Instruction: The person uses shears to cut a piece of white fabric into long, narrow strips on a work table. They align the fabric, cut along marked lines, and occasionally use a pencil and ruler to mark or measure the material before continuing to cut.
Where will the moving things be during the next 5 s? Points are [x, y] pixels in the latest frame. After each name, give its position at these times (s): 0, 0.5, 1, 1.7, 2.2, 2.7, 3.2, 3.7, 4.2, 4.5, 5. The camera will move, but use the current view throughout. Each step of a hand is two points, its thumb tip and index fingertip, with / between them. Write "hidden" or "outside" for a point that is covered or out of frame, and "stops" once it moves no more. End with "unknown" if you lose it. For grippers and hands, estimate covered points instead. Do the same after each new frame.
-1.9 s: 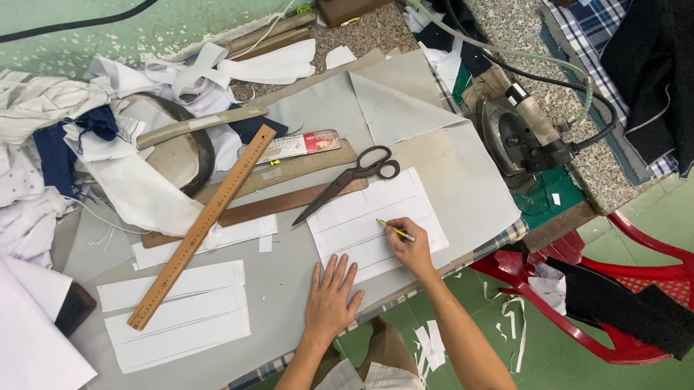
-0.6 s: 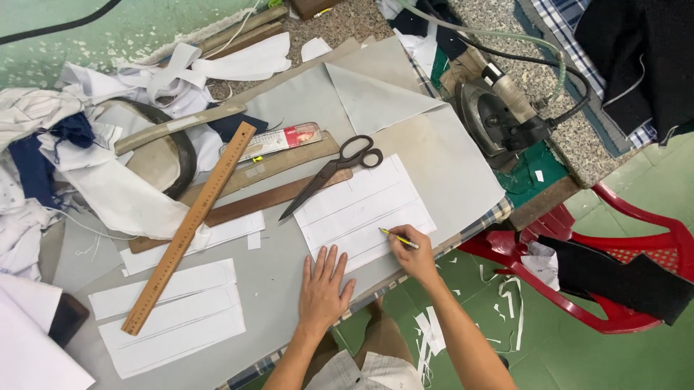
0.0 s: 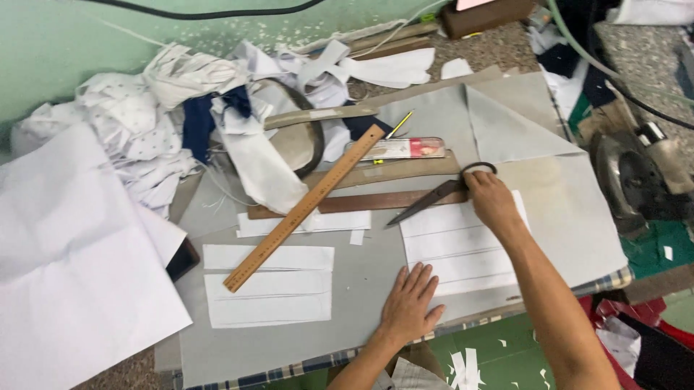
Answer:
large black tailor's shears: [447, 190] [466, 204] [460, 223] [440, 266] [432, 296] [423, 323] [423, 323] [422, 322] [396, 320] stops
marked white fabric piece: [269, 298] [269, 298] [278, 301] [315, 318] [319, 315] [318, 315] [316, 316] [316, 315] [313, 320] stops
left hand: [446, 306]/[439, 276] [377, 292]/[369, 272] [322, 313]/[302, 285] [363, 324]/[345, 301] [353, 322]/[320, 315] [352, 328]/[324, 320] [350, 328]/[324, 321] [351, 327]/[323, 321] [342, 333]/[315, 326] [318, 326]/[290, 319] [318, 326]/[290, 319]
right hand: [481, 190]/[467, 176] [483, 230]/[484, 202] [462, 256]/[473, 235] [461, 294]/[443, 289] unknown

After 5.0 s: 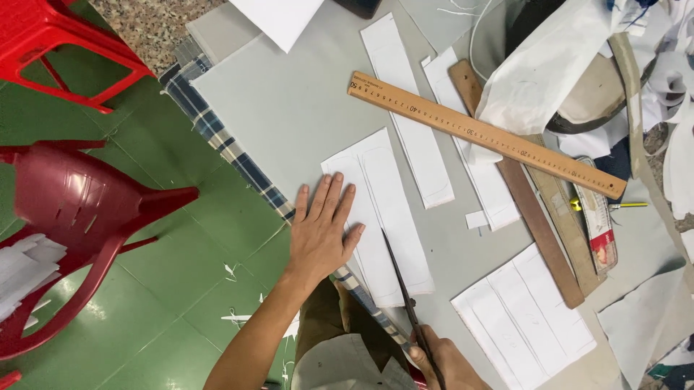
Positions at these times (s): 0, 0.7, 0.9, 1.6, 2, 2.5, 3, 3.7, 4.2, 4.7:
large black tailor's shears: [409, 304] [401, 275] [401, 274] [392, 248] [393, 249] [384, 221] [481, 283] [515, 358] [495, 363] [472, 360]
marked white fabric piece: [377, 218] [375, 217] [376, 216] [373, 217] [373, 218] [373, 217] [389, 210] [419, 227] [387, 230] [385, 222]
white fabric strip: [408, 112] [408, 112] [408, 112] [408, 112] [408, 112] [408, 112] [409, 115] [420, 96] stops
left hand: [363, 224]/[352, 184] [361, 221]/[354, 184] [361, 221]/[353, 184] [362, 223]/[348, 183] [362, 223]/[348, 183] [361, 224]/[347, 183] [387, 235]/[423, 208] [420, 269]/[431, 242] [393, 273]/[397, 238] [396, 268]/[383, 230]
right hand: [404, 344]/[407, 352] [397, 316]/[393, 304] [395, 313]/[393, 303] [390, 291]/[391, 289] [390, 290]/[393, 290] [381, 264]/[385, 267] [462, 332]/[456, 306] outside/[489, 383] outside outside

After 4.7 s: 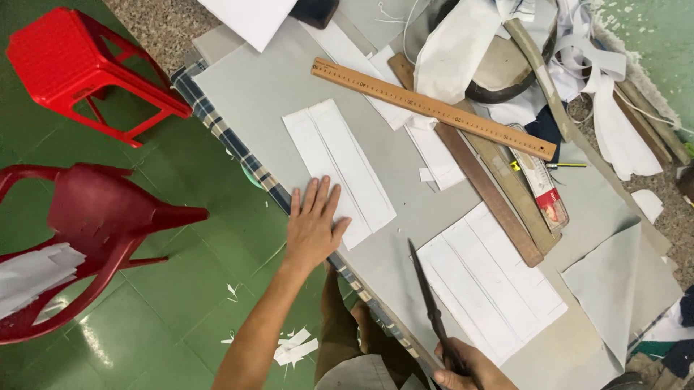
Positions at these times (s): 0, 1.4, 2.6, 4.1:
large black tailor's shears: [434, 314] [381, 289] [371, 263] [359, 232]
marked white fabric piece: [338, 173] [324, 188] stops
left hand: [351, 216]/[338, 182] [337, 225]/[327, 196] [333, 220]/[321, 192] [322, 189]/[316, 160]
right hand: [431, 370]/[434, 362] [377, 323]/[379, 327] [369, 295]/[372, 303] [347, 258]/[358, 265]

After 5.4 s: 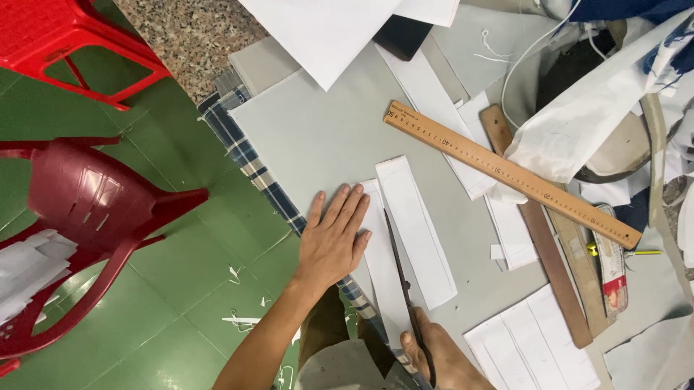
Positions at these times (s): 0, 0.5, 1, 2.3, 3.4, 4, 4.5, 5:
large black tailor's shears: [406, 287] [405, 285] [401, 264] [550, 341] [531, 353] outside outside [444, 382]
marked white fabric piece: [382, 263] [384, 265] [384, 269] [464, 130] stops
white fabric strip: [416, 232] [416, 232] [416, 232] [416, 232] [410, 229] [401, 275] stops
left hand: [371, 231]/[368, 195] [370, 230]/[368, 195] [370, 231]/[366, 195] [473, 256]/[474, 210] [440, 298]/[434, 261] [425, 345]/[420, 309] [415, 331]/[408, 297] [415, 331]/[408, 297]
right hand: [396, 330]/[400, 320] [396, 324]/[400, 332] [395, 306]/[397, 306] [516, 362]/[515, 360] [505, 381]/[507, 384] outside outside outside

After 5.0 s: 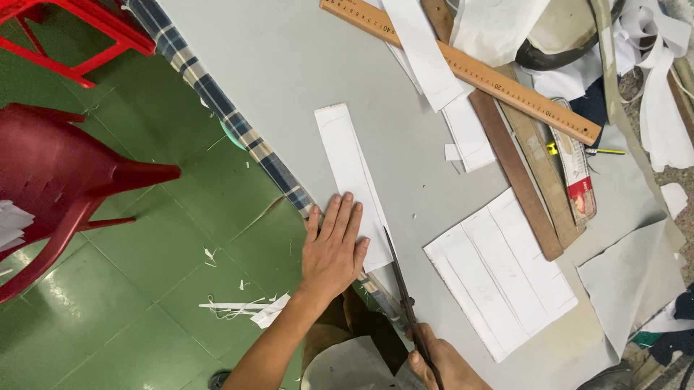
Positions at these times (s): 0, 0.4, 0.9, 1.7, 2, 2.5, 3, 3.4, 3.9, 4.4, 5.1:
large black tailor's shears: [408, 303] [407, 302] [408, 303] [400, 276] [398, 273] [400, 274] [390, 246] [390, 248] [384, 232] [381, 219] [378, 206]
left hand: [368, 237]/[359, 203] [368, 237]/[360, 202] [368, 238]/[360, 203] [356, 178]/[352, 141] [356, 178]/[352, 142] [356, 178]/[352, 142] [353, 175]/[352, 142] [354, 177]/[352, 142] [354, 167]/[343, 126] [346, 156]/[342, 118] [346, 156]/[342, 118]
right hand: [408, 349]/[402, 334] [406, 344]/[402, 336] [407, 344]/[408, 351] [400, 313]/[394, 319] [395, 311]/[392, 311] [395, 311]/[396, 320] [385, 284]/[386, 283] [383, 281]/[387, 296] [380, 268]/[381, 271] [374, 253]/[379, 255] [374, 241]/[380, 252]

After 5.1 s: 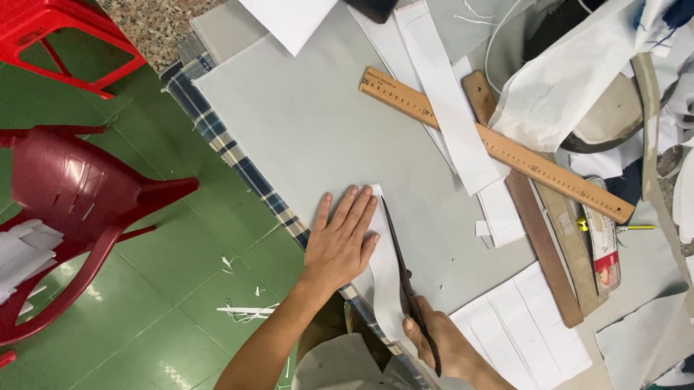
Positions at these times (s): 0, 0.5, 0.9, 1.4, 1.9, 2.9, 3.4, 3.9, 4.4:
large black tailor's shears: [406, 276] [406, 272] [410, 261] [514, 309] [520, 341] [515, 317] [505, 321] [457, 358] [404, 381]
white fabric strip: [385, 269] [382, 267] [383, 271] [408, 154] stops
white fabric strip: [493, 195] [493, 195] [493, 195] [490, 180] [482, 175] [339, 221] [340, 218] [421, 283] [383, 241]
left hand: [378, 235]/[375, 197] [379, 237]/[375, 197] [392, 256]/[373, 197] [478, 225]/[495, 224] [473, 229]/[482, 225] [355, 164]/[356, 124] [390, 295]/[390, 270] [407, 321]/[418, 286] [409, 298]/[419, 255]
right hand: [403, 321]/[406, 320] [406, 316]/[405, 317] [408, 307]/[411, 310] [487, 345]/[482, 336] [493, 375]/[486, 367] [484, 346]/[479, 336] [477, 356]/[476, 347] outside outside

